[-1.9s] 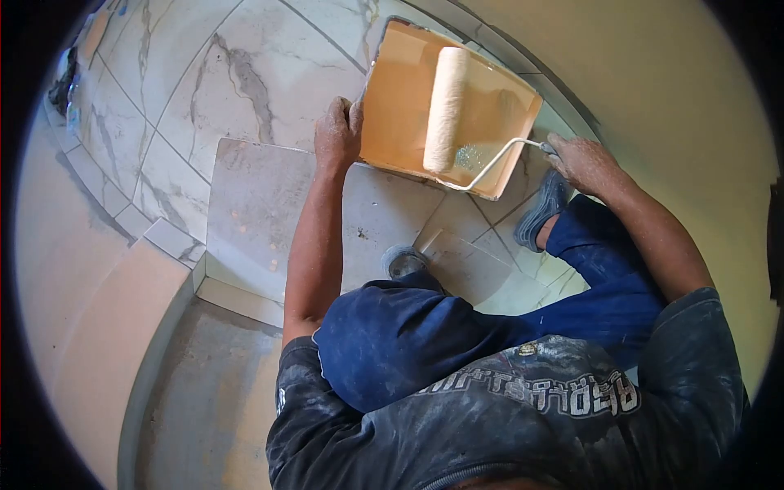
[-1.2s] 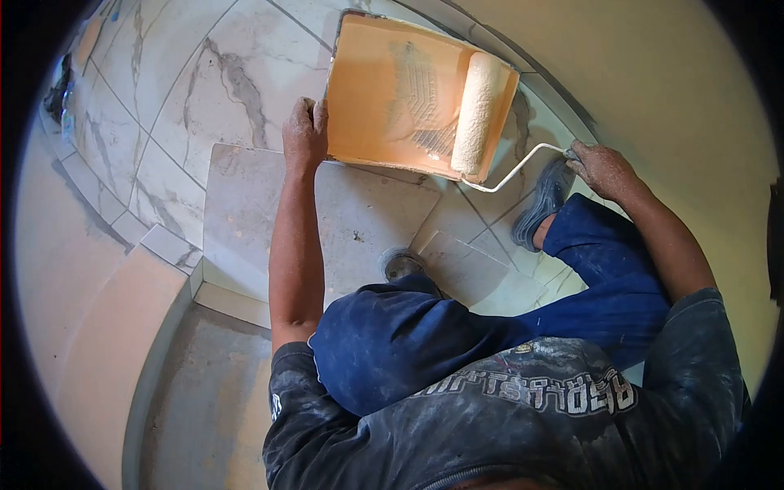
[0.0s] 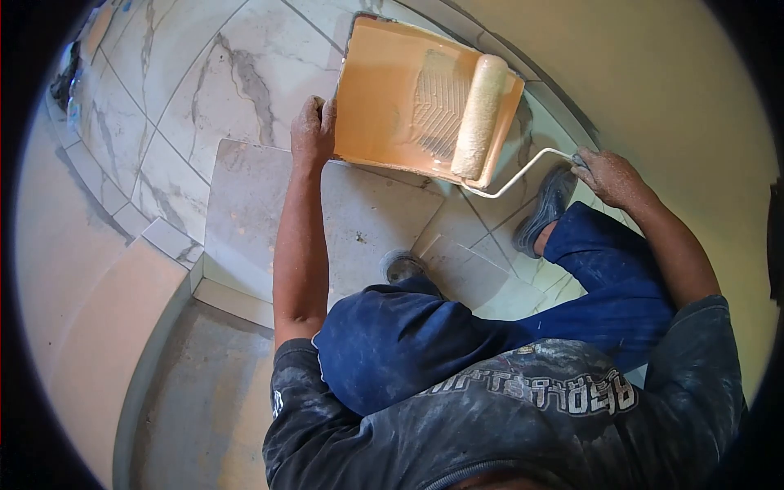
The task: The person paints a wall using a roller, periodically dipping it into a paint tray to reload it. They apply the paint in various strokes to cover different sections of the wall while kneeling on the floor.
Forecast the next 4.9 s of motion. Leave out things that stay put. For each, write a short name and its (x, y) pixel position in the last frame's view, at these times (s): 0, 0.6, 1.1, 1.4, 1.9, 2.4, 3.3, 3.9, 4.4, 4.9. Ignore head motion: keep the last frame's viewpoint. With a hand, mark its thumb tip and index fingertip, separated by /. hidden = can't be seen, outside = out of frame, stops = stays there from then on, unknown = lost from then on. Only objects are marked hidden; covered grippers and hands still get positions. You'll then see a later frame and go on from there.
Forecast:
paint roller with white wire frame: (479, 118) (413, 97) (482, 119) (466, 115) (407, 95) (484, 122) (461, 110) (408, 99) (490, 116) (489, 120)
right hand: (574, 168)/(583, 161) (520, 145)/(531, 135) (572, 173)/(580, 166) (556, 168)/(565, 160) (517, 139)/(527, 131) (572, 172)/(581, 165) (562, 166)/(570, 158) (518, 141)/(528, 131) (581, 169)/(590, 163) (579, 175)/(588, 168)

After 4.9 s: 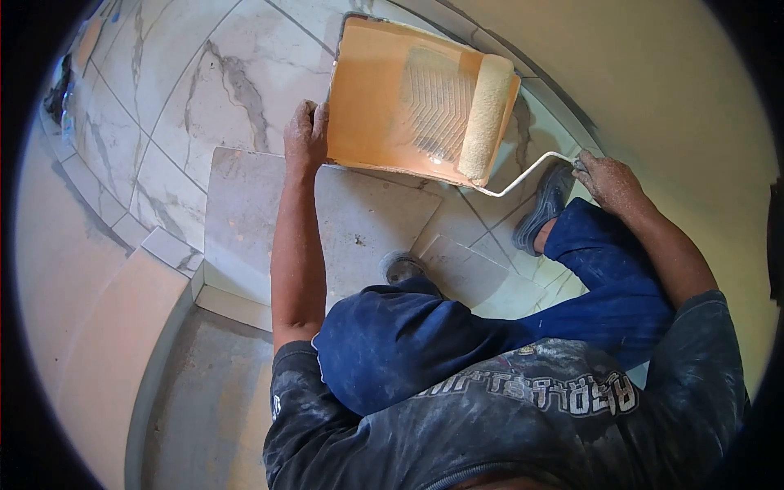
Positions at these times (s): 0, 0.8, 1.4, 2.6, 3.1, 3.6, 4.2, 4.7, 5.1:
paint roller with white wire frame: (485, 119) (392, 93) (344, 101) (341, 82) (220, 130) (250, 317) (277, 337) (263, 319) (257, 315)
paint tray coated in peach paint: (420, 100) (419, 104) (337, 99) (352, 91) (395, 78) stops
left hand: (324, 106)/(318, 115) (322, 104)/(317, 115) (216, 122)/(225, 132) (245, 95)/(244, 97) (222, 213)/(221, 209) (410, 382)/(397, 374) (503, 468)/(490, 472) (504, 467)/(489, 467) (501, 465)/(487, 464)
right hand: (578, 174)/(587, 166) (502, 137)/(513, 130) (459, 157)/(468, 151) (479, 140)/(497, 127) (420, 145)/(445, 111) (444, 196)/(444, 150) (328, 268)/(326, 240) (303, 257)/(301, 234) (294, 256)/(292, 235)

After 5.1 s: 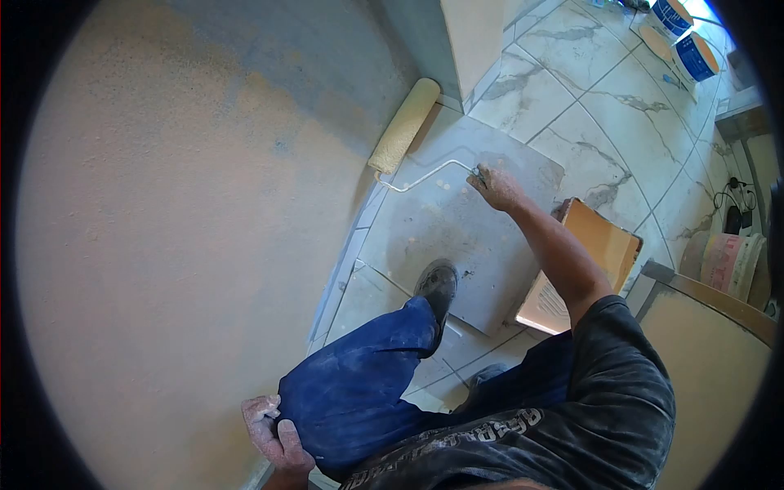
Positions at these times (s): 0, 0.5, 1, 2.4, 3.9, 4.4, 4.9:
paint roller with white wire frame: (404, 127) (399, 118) (391, 105) outside hidden hidden hidden
left hand: (286, 425)/(273, 404) (282, 416)/(272, 398) (285, 416)/(274, 397) (291, 427)/(280, 411) (291, 459)/(284, 429) (297, 447)/(284, 414) (292, 437)/(288, 428)
right hand: (469, 180)/(481, 179) (468, 172)/(480, 172) (464, 165)/(478, 163) (418, 96)/(442, 91) unknown

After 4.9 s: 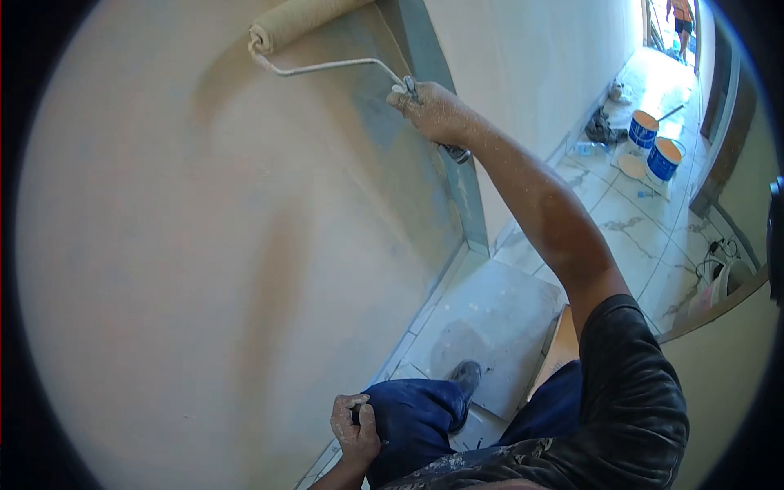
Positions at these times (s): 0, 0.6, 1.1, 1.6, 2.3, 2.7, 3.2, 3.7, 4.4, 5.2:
paint roller with white wire frame: (306, 15) (382, 132) (393, 158) (419, 226) (426, 242) (427, 241) (441, 266) (446, 271) stops
left hand: (368, 406)/(364, 403) (366, 409)/(366, 404) (362, 414)/(362, 407) (363, 410)/(364, 406) (366, 407)/(366, 400) (364, 389)/(365, 382) (403, 340)/(400, 340) (406, 330)/(404, 332) (375, 347)/(373, 348) (360, 356)/(363, 356)
right hand: (388, 98)/(404, 112) (440, 212)/(450, 217) (441, 233)/(452, 237) (458, 282)/(469, 286) (466, 289)/(475, 287) (467, 287)/(475, 285) (480, 302)/(490, 303) (487, 304)/(496, 306) stops

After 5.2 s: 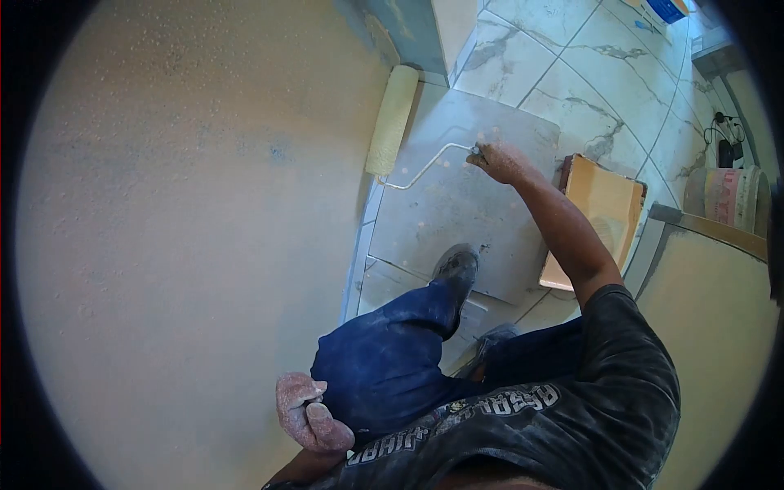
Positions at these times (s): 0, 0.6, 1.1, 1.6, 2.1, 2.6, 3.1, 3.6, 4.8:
paint roller with white wire frame: (392, 120) (347, 97) (238, 61) hidden hidden hidden hidden hidden outside
right hand: (469, 159)/(482, 157) (459, 148)/(477, 140) (425, 135)/(453, 121) (132, 58)/(288, 25) unknown

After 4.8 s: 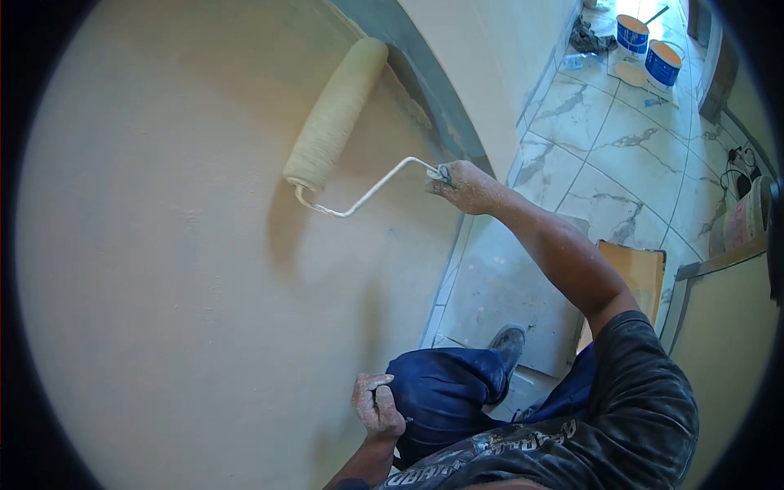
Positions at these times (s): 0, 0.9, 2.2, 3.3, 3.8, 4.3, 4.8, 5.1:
paint roller with white wire frame: (334, 113) (436, 204) (448, 207) (463, 219) (436, 194) (388, 150) (290, 78) (204, 19)
left hand: (383, 388)/(389, 382) (376, 391)/(382, 385) (376, 389)/(378, 384) (376, 385)/(379, 382) (376, 388)/(380, 382) (383, 380)/(390, 374) (391, 377)/(387, 363) (382, 373)/(387, 361)
right hand: (425, 189)/(445, 190) (491, 242)/(500, 243) (504, 242)/(514, 245) (517, 246)/(526, 248) (500, 232)/(509, 233) (470, 201)/(480, 202) (410, 148)/(430, 149) (339, 79)/(369, 83)

